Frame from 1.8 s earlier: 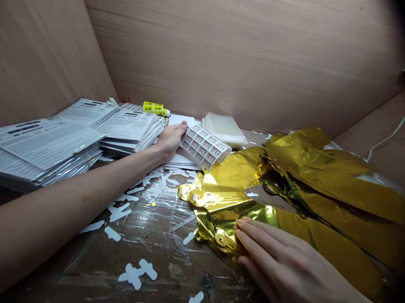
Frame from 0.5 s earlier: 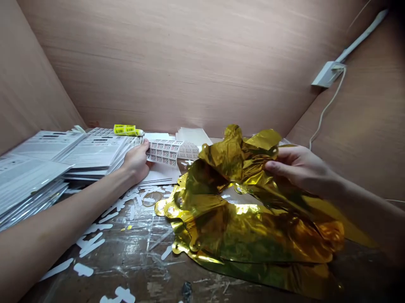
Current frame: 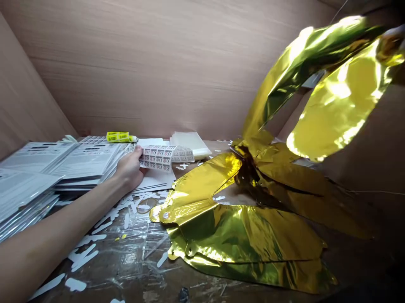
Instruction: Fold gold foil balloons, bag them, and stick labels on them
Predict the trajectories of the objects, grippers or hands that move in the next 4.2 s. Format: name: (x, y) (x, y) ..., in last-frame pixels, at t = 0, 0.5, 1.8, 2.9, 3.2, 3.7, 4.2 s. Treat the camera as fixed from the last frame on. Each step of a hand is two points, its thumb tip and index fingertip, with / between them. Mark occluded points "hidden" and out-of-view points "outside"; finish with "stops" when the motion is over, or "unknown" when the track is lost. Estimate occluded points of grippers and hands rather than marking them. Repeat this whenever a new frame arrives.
sheet of CE warning stickers: (163, 157) (164, 159) (218, 198) (216, 206) (212, 203) (205, 197) (213, 207)
small CE warning sticker: hidden hidden hidden (197, 177) (195, 178) (200, 169) (202, 170)
left hand: (141, 147)/(145, 147) (143, 149)/(147, 147) (201, 183)/(194, 182) (203, 185)/(195, 185) (205, 184)/(197, 175) (204, 174)/(207, 173) (206, 179)/(206, 181)

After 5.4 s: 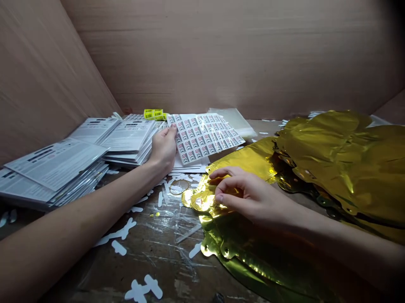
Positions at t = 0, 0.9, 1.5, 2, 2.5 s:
right hand: (217, 198)/(220, 206) (221, 196)/(221, 204) (218, 200)/(218, 201) (213, 185)/(213, 181) (240, 255)/(230, 240)

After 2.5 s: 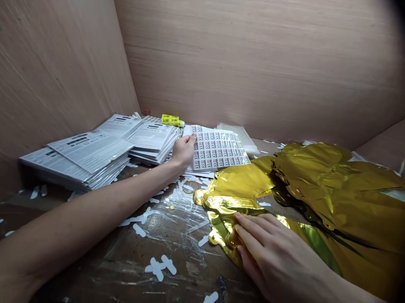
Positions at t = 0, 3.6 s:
sheet of CE warning stickers: (216, 149) (237, 150)
left hand: (199, 132)/(198, 143) (230, 131)/(221, 145)
right hand: (243, 247)/(234, 235) (299, 168)/(300, 141)

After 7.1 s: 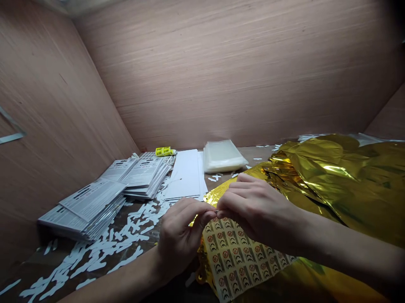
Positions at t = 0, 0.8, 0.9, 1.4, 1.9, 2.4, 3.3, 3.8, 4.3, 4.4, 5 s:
sheet of CE warning stickers: (244, 254) (240, 254) (240, 254) (241, 258) (244, 261) (247, 263) (243, 265) (251, 272) (256, 269) (258, 269) (258, 272)
left hand: (211, 215)/(216, 216) (221, 225)/(215, 205) (222, 224)/(215, 207) (213, 214)/(217, 219) (215, 219)/(219, 212) (214, 217)/(217, 213) (213, 220)/(216, 209) (213, 219)/(214, 215) (212, 216)/(215, 213) (213, 215)/(215, 207) (215, 218)/(220, 215)
right hand: (220, 209)/(229, 217) (219, 208)/(220, 215) (220, 208)/(221, 216) (227, 208)/(230, 221) (227, 208)/(236, 222) (220, 210)/(233, 223) (219, 212)/(222, 223) (217, 211)/(228, 226) (219, 208)/(230, 224) (219, 208)/(230, 224) (218, 209)/(226, 224)

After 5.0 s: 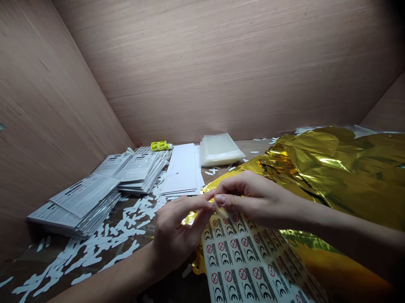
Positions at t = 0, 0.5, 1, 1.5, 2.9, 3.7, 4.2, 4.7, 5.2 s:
sheet of CE warning stickers: (253, 263) (254, 262) (254, 261) (253, 261) (253, 250) (252, 245) (250, 249) (249, 247) (233, 238)
small CE warning sticker: hidden hidden hidden hidden hidden (214, 196) (213, 192) (213, 188) (213, 183)
left hand: (210, 211)/(215, 208) (209, 209)/(216, 199) (210, 211)/(215, 209) (210, 211)/(214, 210) (204, 203)/(212, 206) (216, 207)/(212, 199) (216, 209)/(218, 194) (217, 210)/(219, 187) (215, 200)/(211, 183)
right hand: (213, 202)/(222, 217) (215, 200)/(228, 217) (214, 202)/(222, 216) (214, 201)/(224, 216) (217, 197)/(223, 206) (217, 197)/(219, 203) (215, 198)/(214, 198) (216, 191)/(221, 201) (211, 181)/(212, 188)

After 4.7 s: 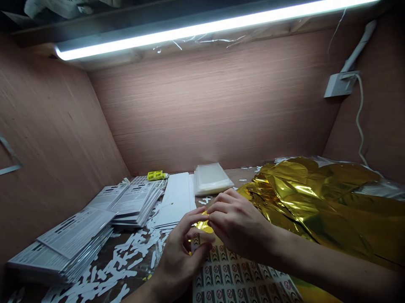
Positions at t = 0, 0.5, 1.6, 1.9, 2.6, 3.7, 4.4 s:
sheet of CE warning stickers: (240, 278) (225, 268) (233, 277) (236, 278) (183, 212) hidden (185, 224)
small CE warning sticker: (206, 218) (205, 213) (205, 215) (207, 216) (201, 245) (208, 259) (207, 263)
left hand: (211, 241)/(211, 217) (208, 229)/(205, 213) (208, 228)/(211, 235) (210, 230)/(212, 236) (158, 196)/(157, 196) unknown
right hand: (208, 221)/(214, 231) (203, 211)/(205, 218) (203, 220)/(204, 223) (205, 220)/(207, 222) (199, 251)/(202, 256) (210, 262)/(220, 271) (209, 266)/(216, 277)

